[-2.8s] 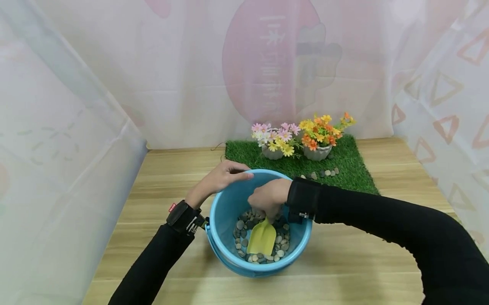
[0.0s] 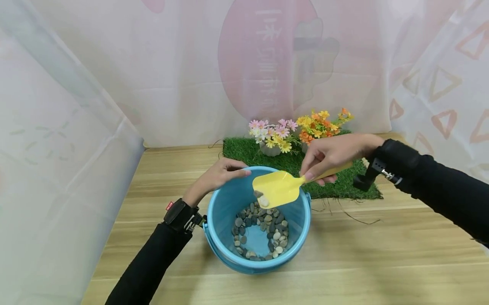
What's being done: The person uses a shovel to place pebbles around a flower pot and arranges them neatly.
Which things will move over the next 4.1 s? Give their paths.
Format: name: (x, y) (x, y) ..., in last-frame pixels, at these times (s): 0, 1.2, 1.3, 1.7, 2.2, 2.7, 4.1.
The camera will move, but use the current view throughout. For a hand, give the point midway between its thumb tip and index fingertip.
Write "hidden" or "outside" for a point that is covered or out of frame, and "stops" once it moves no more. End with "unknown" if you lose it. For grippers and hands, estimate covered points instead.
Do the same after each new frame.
yellow toy shovel: (287, 186) (298, 174) (294, 175) (301, 182) (299, 179) (297, 174) hidden
right hand: (304, 181) (304, 176) (299, 179) (286, 183) (281, 181) (280, 178) unknown

